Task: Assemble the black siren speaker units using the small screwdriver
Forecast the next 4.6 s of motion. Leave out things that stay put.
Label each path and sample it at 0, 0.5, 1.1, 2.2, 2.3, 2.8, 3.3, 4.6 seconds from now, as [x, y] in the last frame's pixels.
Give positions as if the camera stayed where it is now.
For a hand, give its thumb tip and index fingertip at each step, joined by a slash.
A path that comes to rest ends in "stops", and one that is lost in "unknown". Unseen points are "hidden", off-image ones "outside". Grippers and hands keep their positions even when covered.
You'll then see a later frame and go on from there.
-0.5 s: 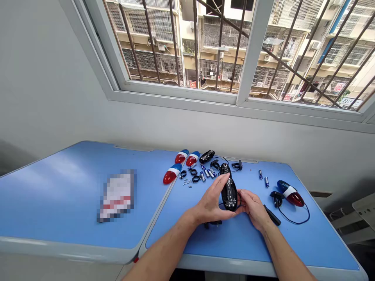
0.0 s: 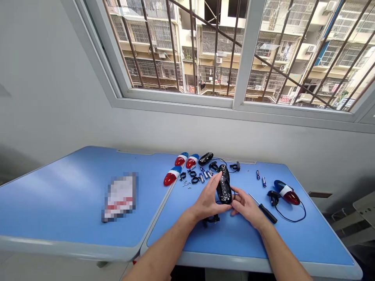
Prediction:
black oval siren base without cover: [224, 190] [206, 196] [203, 197] [210, 207] [210, 208] [215, 203] [238, 176] [232, 170]
black wired siren button: [211, 220] [211, 220] [211, 231] [241, 222] [241, 222] [241, 220] [252, 182] [248, 181]
left hand: [228, 206]/[223, 172] [211, 209]/[202, 177] [210, 209]/[199, 179] [214, 225]/[211, 189] [213, 225]/[211, 189] [217, 221]/[218, 182] [241, 189]/[240, 162] [244, 200]/[248, 178]
right hand: [232, 200]/[227, 187] [221, 221]/[219, 200] [211, 238]/[206, 220] [239, 226]/[234, 207] [239, 227]/[234, 207] [239, 224]/[234, 205] [250, 183]/[249, 172] [245, 184]/[243, 170]

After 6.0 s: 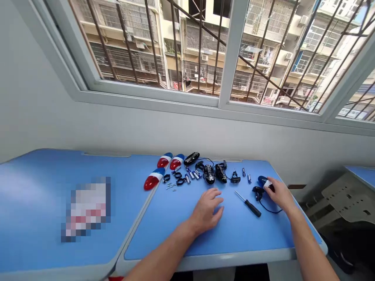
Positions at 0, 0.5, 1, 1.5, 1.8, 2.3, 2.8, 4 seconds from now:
siren with red, white and blue cover: [266, 184] [267, 185] [268, 185] [267, 182] [230, 203] [222, 204] [221, 202] [219, 201]
small black-handled screwdriver: [250, 205] [250, 205] [250, 205] [250, 205] [250, 205] [250, 205] [250, 205] [244, 197]
left hand: [220, 207]/[224, 204] [221, 209]/[225, 204] [220, 206]/[224, 202] [220, 205]/[225, 198] [224, 204]/[223, 187] [226, 208]/[227, 200] [222, 209]/[223, 195] [219, 208]/[222, 193]
right hand: [266, 185]/[264, 177] [267, 189]/[269, 177] [268, 191]/[273, 180] [266, 188]/[274, 175] [241, 208]/[235, 195] [236, 209]/[227, 197] [249, 207]/[244, 197] [243, 203]/[248, 198]

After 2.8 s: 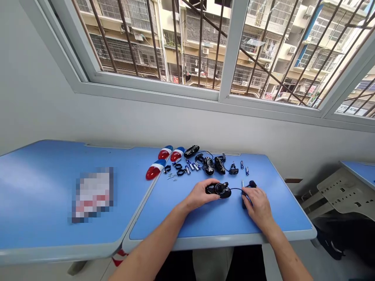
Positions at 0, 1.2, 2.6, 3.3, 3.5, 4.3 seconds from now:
small black-handled screwdriver: [244, 197] [241, 187] [252, 199] [245, 204] [240, 202] [241, 207]
left hand: [219, 197]/[221, 185] [217, 196]/[219, 183] [211, 192]/[219, 185] [212, 195]/[220, 184] stops
right hand: [244, 196]/[240, 187] [239, 193]/[244, 188] [257, 204]/[253, 196] [251, 207]/[247, 201] [244, 204]/[241, 199] [243, 211]/[242, 204]

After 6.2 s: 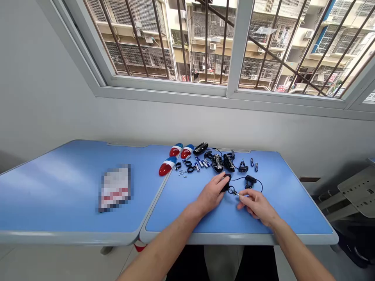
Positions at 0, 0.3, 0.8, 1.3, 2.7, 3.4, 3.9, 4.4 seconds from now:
left hand: [221, 191]/[230, 178] [220, 192]/[230, 180] [222, 192]/[230, 178] [225, 190]/[231, 185] [228, 193]/[232, 185] [228, 194]/[232, 186] [227, 193]/[231, 184] [225, 191]/[230, 182]
right hand: [237, 196]/[237, 197] [237, 196]/[235, 199] [242, 199]/[235, 195] [240, 197]/[236, 192] [244, 190]/[239, 195] [243, 197]/[240, 195] [242, 192]/[243, 205] [238, 196]/[237, 194]

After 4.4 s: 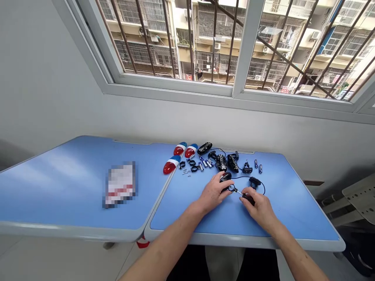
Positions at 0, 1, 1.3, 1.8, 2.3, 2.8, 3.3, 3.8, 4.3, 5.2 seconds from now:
siren with red, white and blue cover: [225, 180] [223, 178] [223, 178] [224, 179] [223, 179] [223, 179] [226, 184] [228, 187] stops
small black-handled screwdriver: [247, 197] [246, 196] [245, 195] [242, 196] [243, 196] [244, 196] [249, 189] [248, 178] [240, 171] [238, 169]
left hand: [229, 192]/[234, 183] [226, 189]/[231, 181] [226, 190]/[231, 181] [227, 191]/[233, 183] [226, 191]/[233, 183] [226, 191]/[232, 183] [231, 189]/[235, 181] [232, 185]/[236, 183] stops
right hand: [242, 197]/[241, 195] [242, 196]/[240, 194] [240, 195]/[239, 194] [240, 191]/[239, 204] [240, 197]/[239, 196] [240, 195]/[236, 194] [248, 192]/[245, 187] [244, 184]/[240, 180] [233, 173]/[236, 169] [235, 169]/[233, 162]

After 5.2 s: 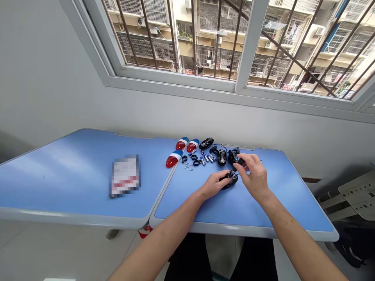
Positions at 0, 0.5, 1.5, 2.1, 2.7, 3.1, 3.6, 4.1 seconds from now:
small black-handled screwdriver: [240, 163] [238, 163] [240, 165] [238, 165] [242, 169] [241, 168] [241, 171] [247, 178]
left hand: [233, 178]/[233, 182] [234, 178]/[233, 184] [235, 178]/[236, 180] [233, 178]/[235, 182] [232, 178]/[235, 175] [230, 177]/[234, 173] [228, 175]/[232, 172] [228, 175]/[230, 172]
right hand: [237, 163]/[235, 156] [235, 165]/[234, 156] [242, 169]/[235, 158] [237, 167]/[234, 159] [244, 171]/[239, 164] [243, 169]/[237, 160] [244, 174]/[238, 169] [251, 182]/[246, 179]

